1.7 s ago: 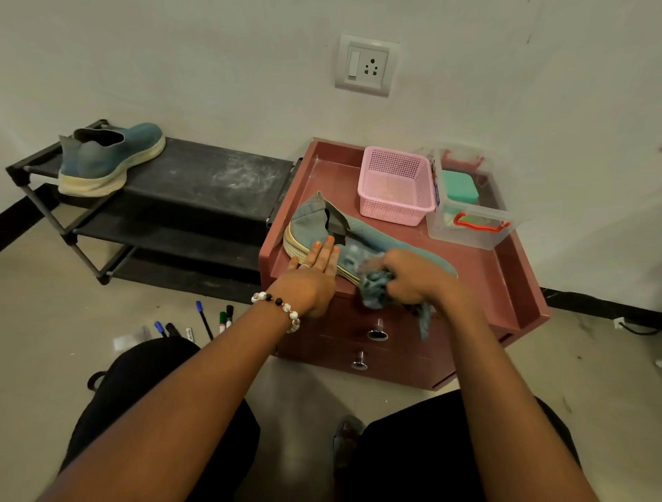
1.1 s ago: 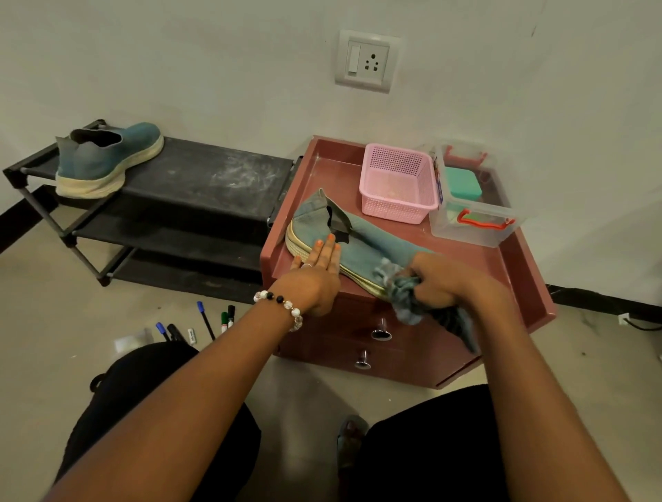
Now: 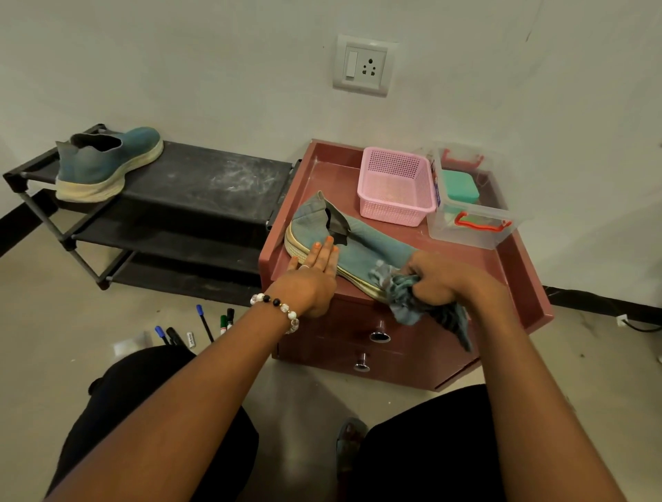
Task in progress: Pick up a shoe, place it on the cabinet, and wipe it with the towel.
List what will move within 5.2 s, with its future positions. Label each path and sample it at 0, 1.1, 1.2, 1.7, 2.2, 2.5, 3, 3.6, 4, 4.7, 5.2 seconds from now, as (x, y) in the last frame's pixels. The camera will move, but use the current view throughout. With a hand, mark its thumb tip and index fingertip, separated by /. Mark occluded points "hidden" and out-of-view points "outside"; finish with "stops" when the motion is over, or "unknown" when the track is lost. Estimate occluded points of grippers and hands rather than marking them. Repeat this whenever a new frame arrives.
blue striped towel: (410, 296) (363, 280) (374, 288) (355, 270) (358, 271) (415, 285) (376, 278) (365, 261) (374, 286) (351, 248) (354, 257)
left hand: (306, 293)/(333, 243) (302, 286)/(330, 240) (304, 284)/(334, 241) (308, 291)/(336, 249) (307, 294)/(337, 250) (312, 290)/(338, 248) (328, 294)/(341, 246) (338, 324)/(340, 248) (337, 318)/(339, 249) (322, 324)/(335, 253) (323, 311)/(337, 250)
right hand: (417, 288)/(410, 298) (366, 290)/(353, 282) (384, 293)/(371, 291) (356, 285)/(352, 280) (364, 283)/(357, 277) (432, 277)/(428, 282) (380, 290)/(375, 278) (379, 281)/(369, 276) (384, 286)/(383, 286) (357, 266)/(347, 251) (364, 277)/(354, 271)

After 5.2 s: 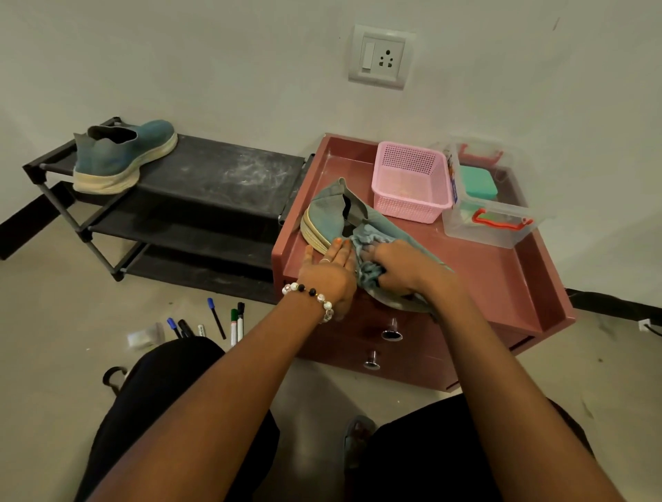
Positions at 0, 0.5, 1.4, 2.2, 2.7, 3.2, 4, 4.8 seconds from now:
blue striped towel: (368, 254) (366, 256) (385, 278) (369, 256) (361, 267) (406, 287) (379, 273) (395, 291)
left hand: (335, 308)/(350, 247) (335, 295)/(350, 245) (330, 289)/(350, 245) (331, 287)/(349, 244) (318, 271)/(341, 225) (331, 276)/(359, 247) (327, 279)/(354, 245) (336, 284)/(354, 248)
right hand: (379, 274)/(367, 267) (377, 271)/(369, 269) (395, 279)/(389, 282) (376, 277)/(353, 252) (365, 281)/(351, 273) (414, 298)/(397, 291) (388, 285)/(365, 274) (407, 301)/(388, 294)

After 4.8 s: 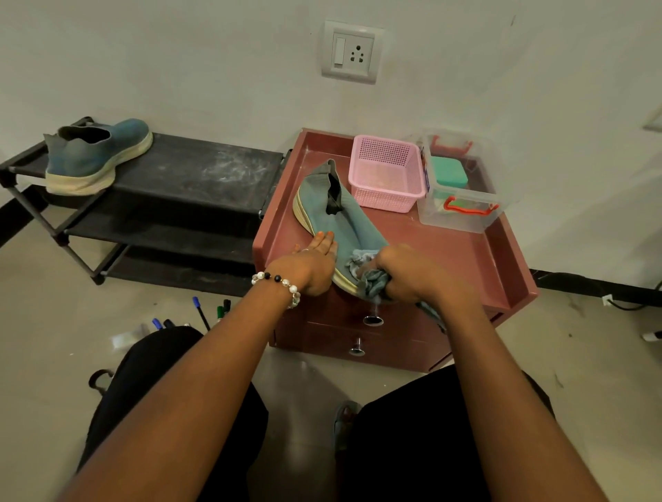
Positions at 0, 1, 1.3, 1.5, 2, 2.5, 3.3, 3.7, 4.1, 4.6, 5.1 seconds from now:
blue slip-on shoe: (343, 231) (345, 229) (345, 230) (344, 229) (345, 229) (345, 225) (369, 246) (373, 248) (370, 233) (371, 226) (366, 224)
blue striped towel: (371, 276) (366, 275) (377, 280) (357, 266) (357, 267) (378, 238) (416, 269) (423, 263) (426, 228) (429, 215) (418, 218)
left hand: (317, 273)/(332, 238) (314, 274)/(333, 237) (314, 273)/(333, 238) (313, 273)/(334, 237) (311, 273)/(333, 236) (336, 264)/(350, 262) (310, 274)/(342, 226) (306, 272)/(337, 243) (312, 254)/(326, 204) (306, 243)/(320, 195) (305, 242)/(319, 192)
right hand: (383, 285)/(365, 280) (378, 281)/(375, 282) (391, 282)/(385, 287) (371, 278)/(357, 276) (365, 282)/(344, 279) (388, 246)/(371, 228) (441, 272)/(415, 259) (448, 273)/(428, 252) (429, 251)/(438, 214) (428, 248)/(429, 213) (425, 244)/(423, 215)

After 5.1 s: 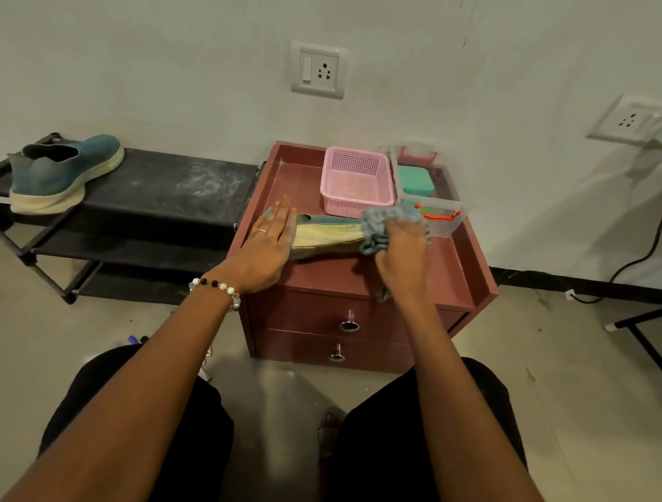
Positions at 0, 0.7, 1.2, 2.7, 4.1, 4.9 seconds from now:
blue slip-on shoe: (336, 234) (322, 232) (315, 230) (327, 246) (336, 236) (330, 230)
blue striped towel: (385, 227) (354, 227) (356, 243) (365, 256) (357, 281) (348, 277)
left hand: (278, 253)/(290, 204) (275, 253)/(289, 203) (274, 255)/(284, 200) (304, 283)/(335, 250) (294, 277)/(324, 239) (292, 285)/(316, 237)
right hand: (391, 251)/(389, 223) (355, 251)/(349, 215) (324, 259)/(332, 211) (361, 287)/(349, 270) (353, 285)/(354, 287) (338, 271)/(330, 265)

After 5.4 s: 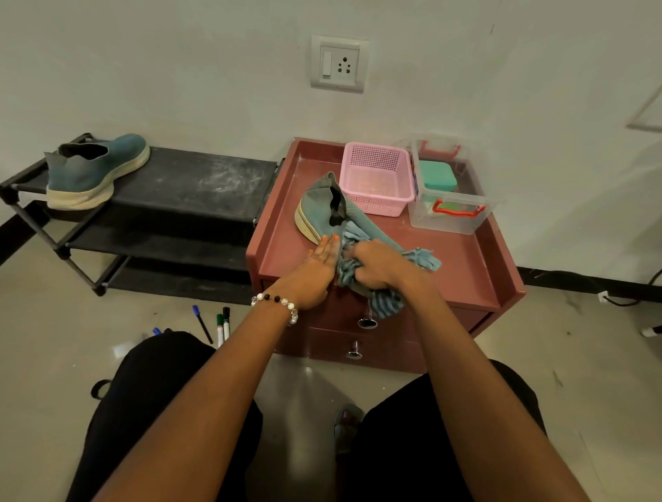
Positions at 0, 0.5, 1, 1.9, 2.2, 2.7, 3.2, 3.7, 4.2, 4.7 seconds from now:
blue slip-on shoe: (352, 225) (347, 229) (352, 247) (328, 238) (326, 237) (326, 230) (323, 225) stops
blue striped towel: (367, 271) (373, 278) (432, 234) (352, 280) (347, 272) (347, 262) (346, 253) stops
left hand: (311, 279)/(335, 233) (316, 280)/(340, 237) (324, 265)/(332, 240) (314, 272)/(322, 249) (315, 269)/(320, 250) (310, 265)/(318, 243) (300, 262)/(318, 235) (300, 261)/(317, 241) (299, 260)/(316, 237) (301, 260)/(320, 233)
right hand: (363, 270)/(356, 270) (369, 275)/(365, 277) (445, 228)/(434, 211) (366, 299)/(356, 294) (358, 288)/(355, 281) (359, 284)/(353, 279) (346, 268)/(339, 249) (340, 263)/(333, 249) (341, 262)/(338, 249) (347, 263)/(346, 256)

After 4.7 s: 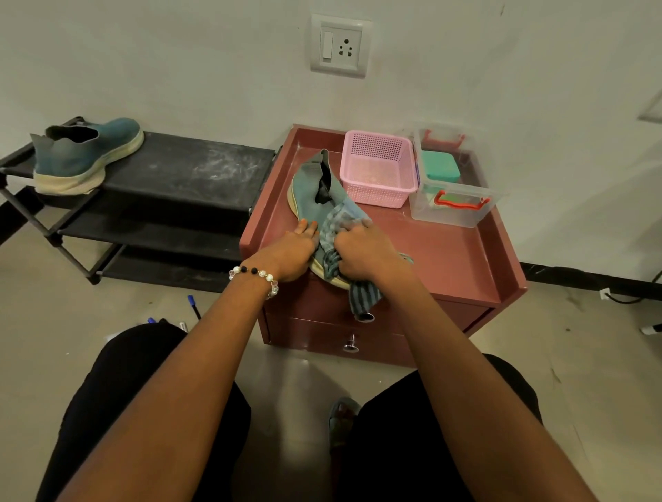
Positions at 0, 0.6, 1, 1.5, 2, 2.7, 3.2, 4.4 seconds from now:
blue slip-on shoe: (321, 213) (318, 220) (321, 229) (317, 221) (314, 218) stops
blue striped towel: (343, 246) (327, 286) (393, 225) (337, 257) (336, 267) (341, 273) stops
left hand: (297, 250)/(317, 224) (286, 251)/(291, 235) (312, 258)/(310, 228) (312, 258)/(307, 226) (325, 286)/(307, 228) (333, 290)/(305, 227) stops
right hand: (344, 254)/(343, 247) (336, 283)/(329, 284) (403, 206)/(386, 191) (339, 261)/(333, 254) (337, 260)/(330, 256) (339, 263)/(327, 263) (339, 258)/(327, 255) (333, 271)/(320, 253)

